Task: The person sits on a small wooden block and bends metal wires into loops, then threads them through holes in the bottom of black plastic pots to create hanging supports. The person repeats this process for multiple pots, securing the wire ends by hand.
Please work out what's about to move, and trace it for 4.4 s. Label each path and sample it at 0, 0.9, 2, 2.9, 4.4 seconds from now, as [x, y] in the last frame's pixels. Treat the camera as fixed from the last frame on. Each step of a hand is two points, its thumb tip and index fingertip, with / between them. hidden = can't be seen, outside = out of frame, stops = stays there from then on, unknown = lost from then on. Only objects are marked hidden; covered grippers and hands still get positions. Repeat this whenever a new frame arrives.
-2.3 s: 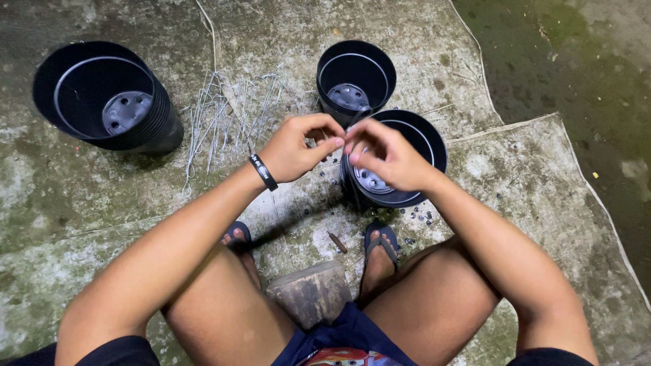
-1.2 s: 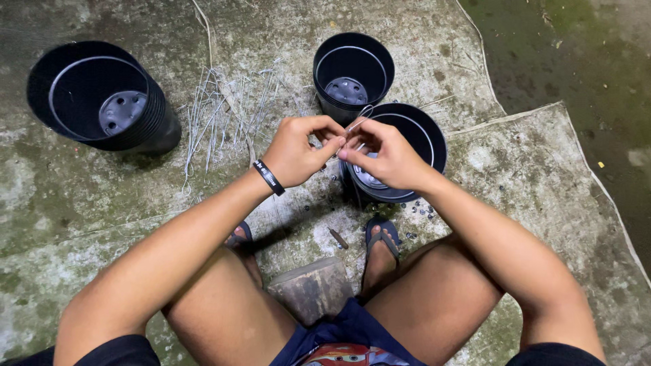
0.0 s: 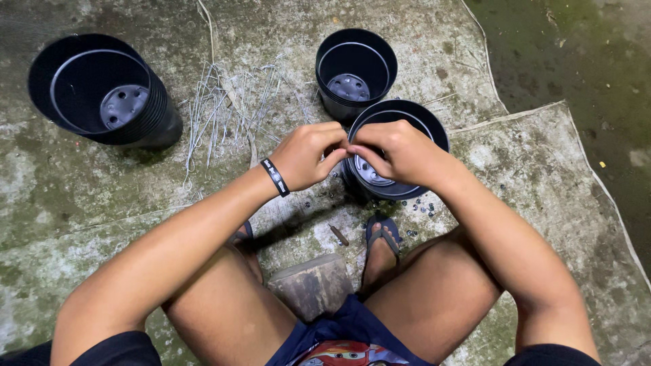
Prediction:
twisted metal wire hanger with hook: [349, 148] [354, 134] [354, 129] [343, 132] [344, 132]
left hand: [346, 154]/[341, 148] [346, 140]/[346, 137] [345, 133]/[351, 130] [338, 123]/[341, 123] [345, 140]/[349, 122]
right hand: [354, 153]/[356, 148] [360, 133]/[363, 137] [361, 144]/[358, 140] [344, 148]/[355, 132] [350, 160]/[352, 159]

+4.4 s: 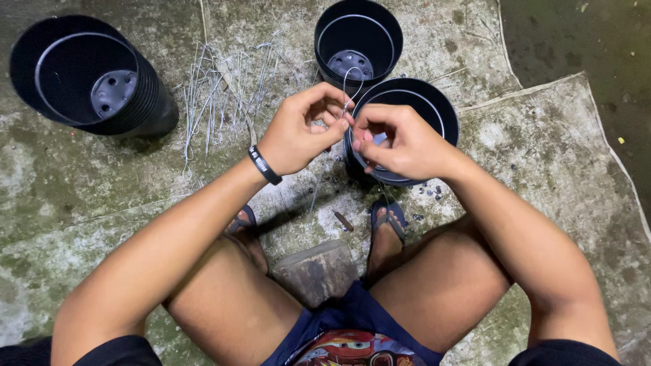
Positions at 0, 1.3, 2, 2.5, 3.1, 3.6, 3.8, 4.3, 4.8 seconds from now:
twisted metal wire hanger with hook: [346, 116] [345, 161] [352, 156] [362, 161] [346, 143] [353, 144] [358, 150] [356, 134] [353, 132]
left hand: [347, 124]/[351, 104] [341, 175]/[337, 174] [348, 161]/[345, 162] [351, 172]/[355, 159] [339, 149]/[336, 143] [341, 154]/[346, 145] [346, 161]/[351, 153] [350, 162]/[352, 132] [336, 145]/[346, 136]
right hand: [353, 145]/[355, 145] [375, 192]/[373, 199] [361, 153]/[359, 149] [374, 149]/[364, 155] [357, 151]/[347, 140] [359, 140]/[347, 131] [362, 143]/[355, 140] [363, 130]/[365, 130] [359, 130]/[363, 130]

